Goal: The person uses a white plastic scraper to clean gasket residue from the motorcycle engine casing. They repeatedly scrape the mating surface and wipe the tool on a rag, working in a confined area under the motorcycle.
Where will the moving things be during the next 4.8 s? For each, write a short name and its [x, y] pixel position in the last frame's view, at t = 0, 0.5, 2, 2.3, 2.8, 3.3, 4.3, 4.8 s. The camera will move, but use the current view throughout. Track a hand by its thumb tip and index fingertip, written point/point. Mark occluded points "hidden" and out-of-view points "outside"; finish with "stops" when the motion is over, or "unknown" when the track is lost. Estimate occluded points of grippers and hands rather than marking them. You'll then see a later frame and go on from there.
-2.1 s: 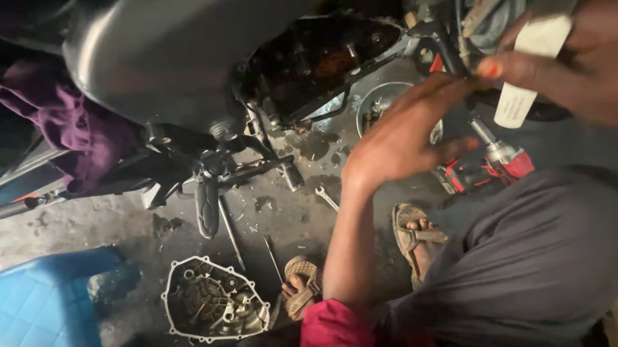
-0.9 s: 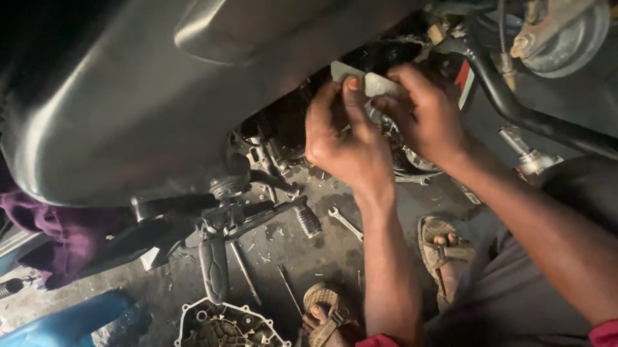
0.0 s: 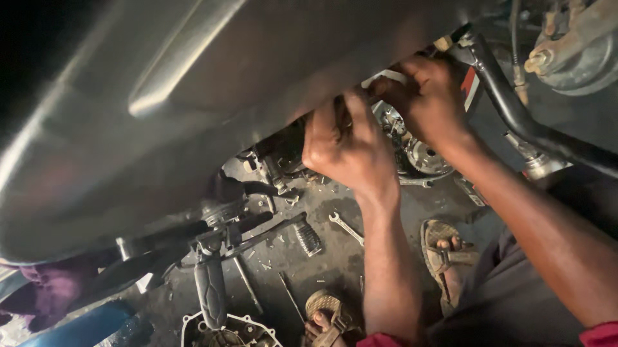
left hand: [341, 88]/[339, 84] [346, 89]/[351, 89] [355, 92]/[362, 89] [357, 93]/[356, 87] [368, 92]/[360, 81] [372, 96]/[365, 90] [384, 89]/[381, 86] [373, 96]/[368, 89]
right hand: [372, 89]/[376, 81] [377, 87]/[377, 80] [390, 90]/[395, 96] [388, 91]/[392, 96] [399, 91]/[399, 92] [392, 95]/[393, 85] [401, 84]/[408, 98] [390, 85]/[397, 93]

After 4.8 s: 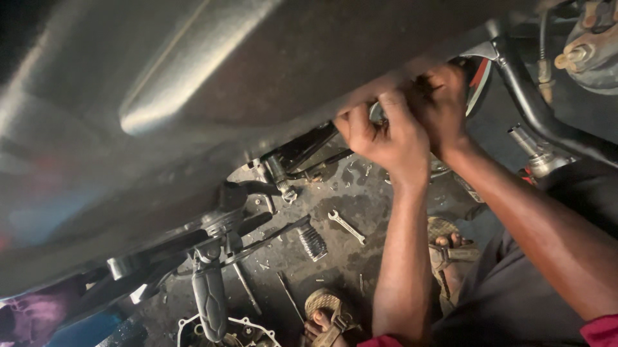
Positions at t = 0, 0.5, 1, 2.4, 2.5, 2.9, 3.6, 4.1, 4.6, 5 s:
left hand: [385, 92]/[380, 84] [389, 89]/[381, 76] [383, 90]/[382, 83] [381, 88]/[378, 81] [382, 88]/[380, 79] [394, 82]/[380, 71] [384, 87]/[373, 71] [398, 97]/[401, 90] [397, 83]/[395, 70] [395, 85]/[385, 72]
right hand: [401, 79]/[408, 88] [405, 82]/[413, 85] [406, 90]/[403, 81] [404, 85]/[405, 85] [403, 88]/[408, 87] [410, 82]/[409, 91] [406, 88]/[405, 83] [413, 93]/[411, 77] [412, 87]/[411, 84] [405, 83]/[411, 92]

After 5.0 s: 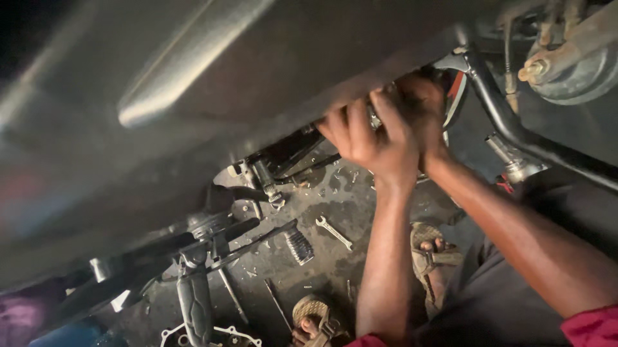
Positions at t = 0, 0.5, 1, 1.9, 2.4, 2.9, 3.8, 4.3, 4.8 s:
left hand: [376, 92]/[366, 81] [372, 90]/[368, 80] [377, 88]/[368, 75] [369, 93]/[363, 80] [383, 108]/[389, 99] [376, 96]/[367, 81] [378, 99]/[368, 92] [382, 118]/[373, 103] [396, 112]/[397, 102]
right hand: [387, 92]/[393, 100] [388, 93]/[390, 94] [383, 99]/[390, 104] [390, 96]/[388, 87] [396, 110]/[394, 97] [395, 97]/[398, 86] [391, 103]/[394, 110] [399, 98]/[392, 105] [398, 84]/[408, 85]

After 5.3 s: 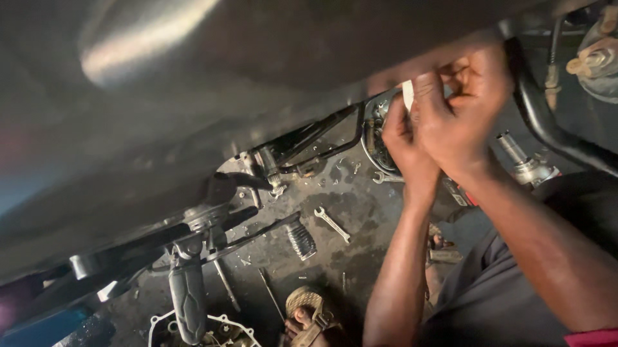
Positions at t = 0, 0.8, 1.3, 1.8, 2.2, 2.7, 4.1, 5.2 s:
white-handled scraper blade: [408, 93] [415, 93] [416, 95] [419, 89] [400, 116] [409, 88] hidden [416, 54]
left hand: [423, 100]/[426, 88] [435, 101]/[438, 93] [434, 101]/[441, 92] [444, 97]/[445, 82] [434, 128]/[429, 124] [438, 119]/[429, 94] [498, 105]/[488, 91] [490, 97]/[482, 86]
right hand: [419, 66]/[439, 63] [423, 62]/[448, 58] [421, 62]/[439, 65] [421, 56]/[431, 50] [387, 89]/[394, 81] [419, 60]/[437, 50] [443, 48]/[434, 67] [418, 22]/[429, 21]

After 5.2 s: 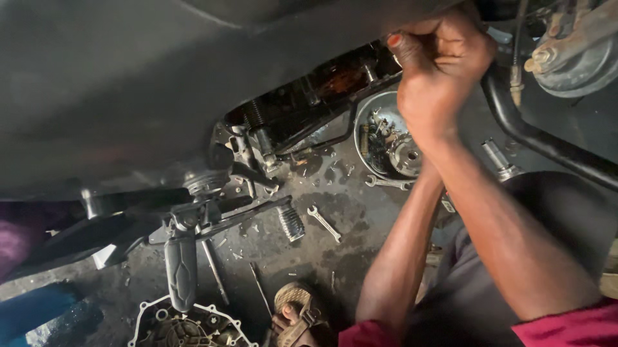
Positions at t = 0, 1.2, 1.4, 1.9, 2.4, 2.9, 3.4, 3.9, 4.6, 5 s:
white-handled scraper blade: [397, 60] [399, 75] [415, 52] [416, 59] [416, 71] [417, 68] [431, 63] [406, 92] [403, 109] [414, 105]
left hand: [465, 104]/[459, 94] [439, 93]/[432, 77] [452, 103]/[449, 91] [446, 106]/[441, 96] [467, 123]/[460, 111] [469, 130]/[464, 117] [467, 124]/[462, 109] [419, 143]/[444, 150] [415, 142]/[438, 164] [425, 145]/[440, 152]
right hand: [394, 28]/[402, 27] [401, 46]/[409, 51] [416, 45]/[427, 45] [402, 43]/[414, 44] [396, 58]/[406, 56] [397, 53]/[408, 55] [411, 49]/[421, 54] [402, 62]/[409, 64] [398, 49]/[404, 62] [417, 58]/[426, 60]

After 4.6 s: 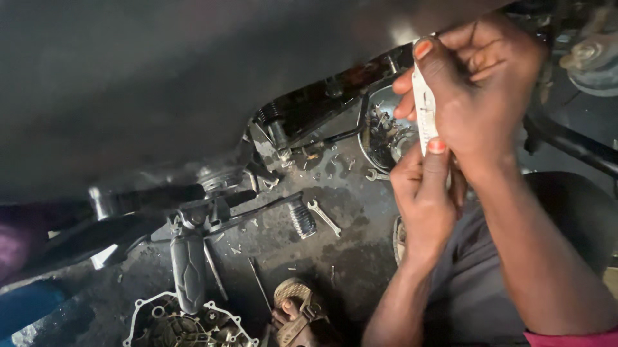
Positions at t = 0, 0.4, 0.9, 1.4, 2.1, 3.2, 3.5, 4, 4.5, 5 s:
white-handled scraper blade: [425, 106] [436, 102] [412, 102] [419, 97] [428, 83] [434, 82] [447, 90] [401, 95] [407, 76] [395, 71]
left hand: [434, 140]/[456, 164] [444, 144]/[458, 151] [431, 149]/[449, 157] [434, 144]/[454, 148] [468, 137]/[488, 130] [470, 131]/[490, 126] [477, 131]/[488, 132] [396, 118]/[391, 123] [390, 97]/[378, 90] [382, 91]/[365, 84]
right hand: [427, 42]/[433, 56] [445, 52]/[455, 55] [412, 68]/[416, 59] [419, 59]/[419, 55] [435, 58]/[431, 49] [446, 56]/[439, 49] [452, 57]/[444, 58] [416, 80]/[420, 77] [438, 58]/[455, 46] [428, 40]/[439, 43]

